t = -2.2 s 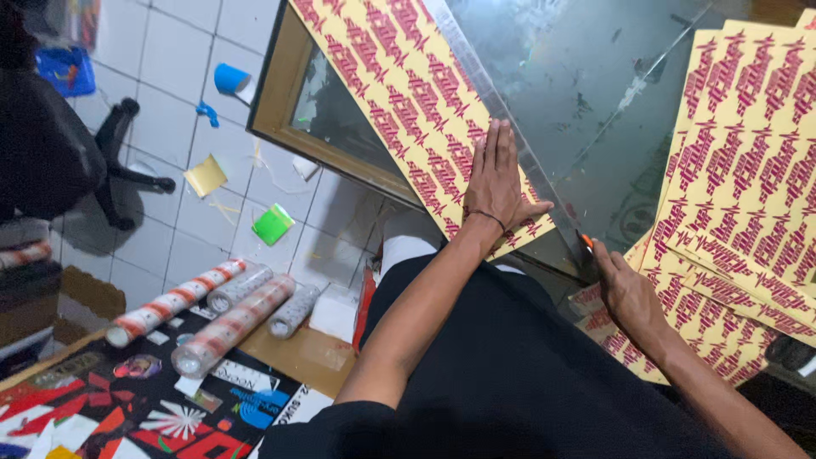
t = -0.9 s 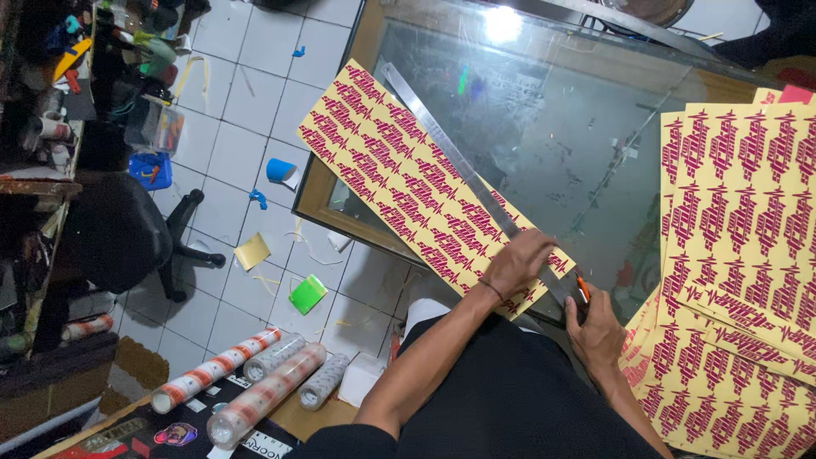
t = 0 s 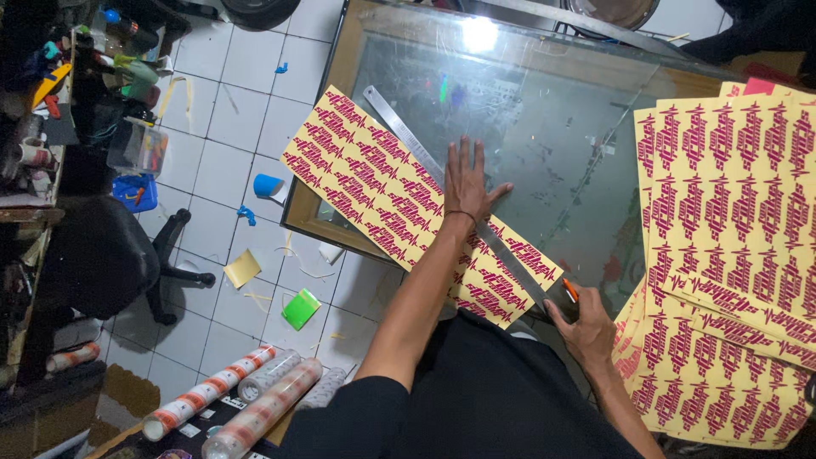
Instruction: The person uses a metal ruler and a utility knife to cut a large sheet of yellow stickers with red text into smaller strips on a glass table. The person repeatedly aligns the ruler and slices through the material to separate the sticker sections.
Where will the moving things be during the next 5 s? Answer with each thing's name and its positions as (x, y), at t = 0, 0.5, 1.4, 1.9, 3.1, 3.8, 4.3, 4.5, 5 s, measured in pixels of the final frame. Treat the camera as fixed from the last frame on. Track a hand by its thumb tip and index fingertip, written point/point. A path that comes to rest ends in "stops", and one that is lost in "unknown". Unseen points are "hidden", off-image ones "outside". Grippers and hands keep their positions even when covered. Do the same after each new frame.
orange utility knife: (571, 292) (573, 294) (573, 289) (575, 296) (568, 293) (526, 234) (531, 205) (521, 224) (526, 204)
left hand: (512, 187)/(478, 142) (514, 275)/(514, 261) (488, 199)/(482, 201) (282, 394)/(285, 373) (388, 253)/(393, 252) (362, 369)/(361, 364) (368, 379)/(371, 376) (371, 377)/(369, 372) (367, 364)/(369, 364)
right hand: (545, 305)/(567, 288) (548, 303)/(567, 291) (554, 299)/(569, 287) (555, 305)/(568, 285) (543, 308)/(563, 293) (521, 242)/(517, 222) (538, 220)/(525, 211) (512, 231)/(513, 223) (525, 209)/(531, 209)

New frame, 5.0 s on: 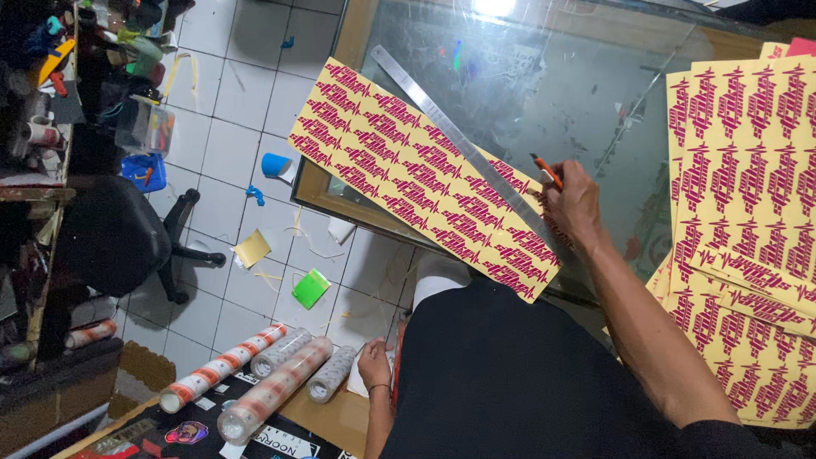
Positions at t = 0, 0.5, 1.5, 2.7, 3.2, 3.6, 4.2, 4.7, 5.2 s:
long metal ruler: (471, 156) (471, 156) (471, 156) (471, 156) (471, 156) (471, 156) (471, 156) (477, 150) (482, 121)
orange utility knife: (548, 172) (543, 181) (559, 178) (569, 205) (572, 203) (570, 202) (568, 206) (554, 222) (565, 205)
yellow sticker sheet with red text: (428, 177) (428, 177) (428, 177) (428, 177) (428, 177) (428, 177) (428, 177) (428, 177) (454, 163)
left hand: (379, 339)/(382, 339) (370, 325)/(373, 322) (370, 280)/(373, 276) (434, 234)/(434, 232) (336, 349)/(328, 351) (376, 334)/(371, 338) (363, 327)/(360, 333) (420, 227)/(404, 211) (489, 213)/(456, 165)
right hand: (546, 177)/(553, 177) (540, 191)/(545, 187) (548, 190)/(547, 173) (560, 216)/(564, 211) (559, 208)/(566, 212) (557, 208)/(563, 212) (557, 209)/(562, 210) (545, 253)/(561, 234) (561, 231)/(572, 201)

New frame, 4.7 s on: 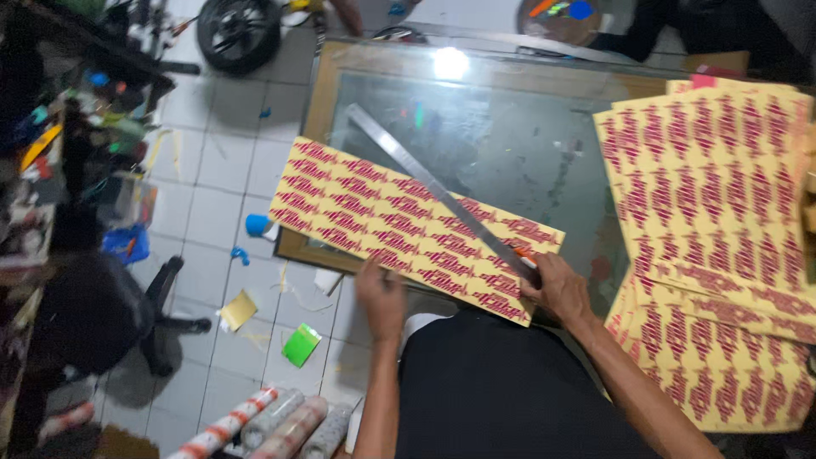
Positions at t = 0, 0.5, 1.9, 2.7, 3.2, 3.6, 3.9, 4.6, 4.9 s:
long metal ruler: (444, 195) (444, 170) (421, 167) (418, 166) (420, 165) (433, 174) (410, 157) (419, 167) (433, 174)
orange utility knife: (523, 254) (530, 237) (530, 244) (524, 240) (522, 215) (381, 102) (352, 98) (421, 156) (442, 168)
yellow sticker sheet with red text: (416, 231) (420, 209) (419, 192) (412, 187) (409, 183) (414, 185) (392, 172) (404, 184) (412, 186)
left hand: (398, 271)/(382, 257) (460, 252)/(426, 210) (399, 148)/(359, 114) (417, 162)/(359, 115) (416, 160)/(360, 114) (402, 157)/(362, 113) (365, 138)/(346, 105) (416, 165)/(360, 114) (422, 156)/(367, 112)
right hand: (519, 284)/(531, 265) (530, 262)/(535, 233) (523, 256)/(517, 230) (519, 253)/(513, 228) (509, 222)/(508, 210) (377, 106)/(377, 97) (360, 106)/(354, 98) (430, 169)/(427, 158) (459, 178)/(444, 166)

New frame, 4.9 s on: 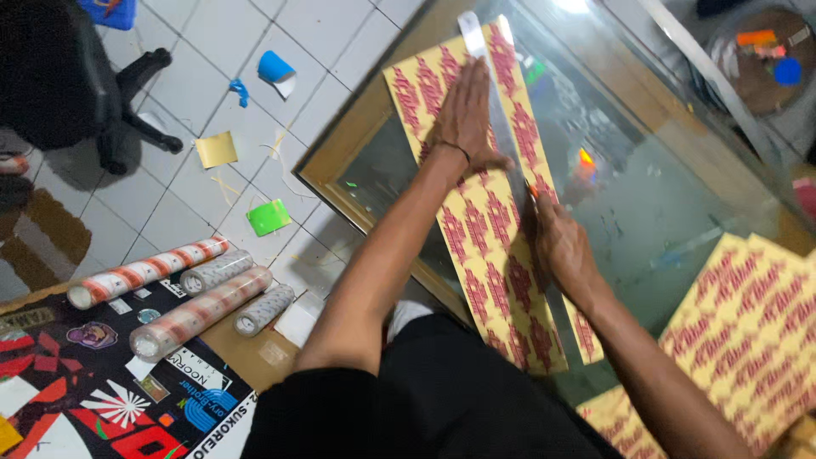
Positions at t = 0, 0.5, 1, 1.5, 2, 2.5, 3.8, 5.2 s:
long metal ruler: (519, 191) (520, 196) (520, 175) (516, 179) (515, 180) (517, 191) (526, 189) (502, 155)
orange utility knife: (534, 195) (528, 182) (522, 137) (518, 130) (518, 132) (529, 198) (595, 313) (537, 271)
yellow sticker sheet with red text: (493, 204) (493, 202) (490, 177) (488, 177) (488, 179) (489, 188) (481, 176) (515, 221)
narrow yellow sticker strip: hidden hidden hidden hidden hidden hidden (538, 149) (679, 251)
left hand: (518, 161)/(491, 66) (549, 278)/(522, 195) (526, 225)/(513, 151) (546, 297)/(524, 211) (548, 296)/(526, 212) (538, 283)/(526, 212) (542, 301)/(554, 220) (516, 307)/(500, 230)
right hand: (544, 219)/(539, 196) (539, 189)/(535, 192) (526, 147)/(528, 153) (526, 145)/(529, 147) (523, 146)/(529, 151) (530, 216)/(534, 204) (572, 321)/(598, 319) (519, 287)/(541, 277)

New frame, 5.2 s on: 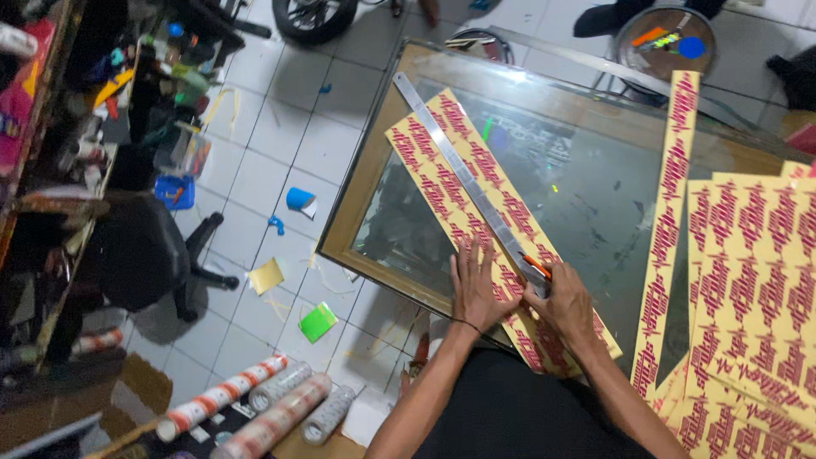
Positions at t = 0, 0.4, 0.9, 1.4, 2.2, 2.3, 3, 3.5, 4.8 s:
long metal ruler: (469, 185) (466, 183) (474, 176) (473, 179) (472, 176) (472, 176) (482, 188) (477, 176) (487, 188)
orange utility knife: (539, 269) (548, 271) (550, 270) (550, 276) (547, 274) (547, 274) (479, 123) (436, 101) (510, 208)
yellow sticker sheet with red text: (497, 229) (491, 233) (492, 232) (485, 226) (481, 223) (482, 222) (494, 230) (490, 219) (495, 225)
left hand: (529, 304)/(489, 241) (462, 178)/(432, 145) (469, 173)/(439, 118) (470, 174)/(438, 118) (480, 190)/(438, 119) (480, 190)/(438, 118) (483, 193)/(443, 119) (443, 146)/(442, 118) (482, 187)/(452, 115)
right hand: (530, 289)/(545, 273) (536, 290)/(547, 271) (540, 293)/(542, 267) (540, 293)/(541, 267) (537, 290)/(540, 266) (537, 290)/(539, 265) (484, 140)/(480, 128) (438, 114)/(445, 113) (518, 228)/(515, 203)

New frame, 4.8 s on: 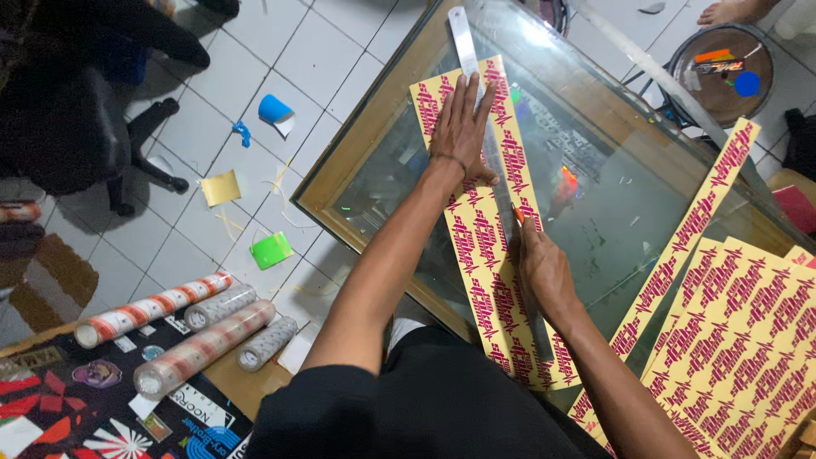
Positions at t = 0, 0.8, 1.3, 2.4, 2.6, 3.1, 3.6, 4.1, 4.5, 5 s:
long metal ruler: (501, 185) (490, 158) (498, 196) (498, 204) (497, 205) (498, 211) (494, 198) (497, 180) (506, 219) (520, 243)
orange utility knife: (520, 217) (502, 151) (498, 145) (498, 144) (497, 147) (521, 264) (563, 360) (546, 285) (626, 403) (555, 366)
yellow sticker sheet with red text: (497, 227) (479, 181) (481, 189) (482, 191) (481, 192) (478, 198) (461, 190) (468, 174) (470, 192) (490, 233)
narrow yellow sticker strip: hidden hidden hidden hidden hidden hidden (520, 204) (524, 160) (689, 286) (698, 324)
left hand: (495, 181)/(491, 90) (504, 214)/(487, 132) (527, 292)/(502, 204) (527, 299)/(503, 207) (527, 300)/(502, 209) (518, 300)/(504, 210) (518, 298)/(514, 215) (523, 301)/(534, 218) (525, 309)/(532, 224) (541, 306)/(531, 244)
right hand: (522, 241)/(527, 213) (509, 165)/(507, 166) (505, 157)/(506, 160) (502, 158)/(506, 163) (504, 165)/(504, 163) (516, 296)/(524, 260) (565, 376)/(564, 348) (532, 307)/(557, 298) (608, 405)/(627, 399) (546, 376)/(570, 360)

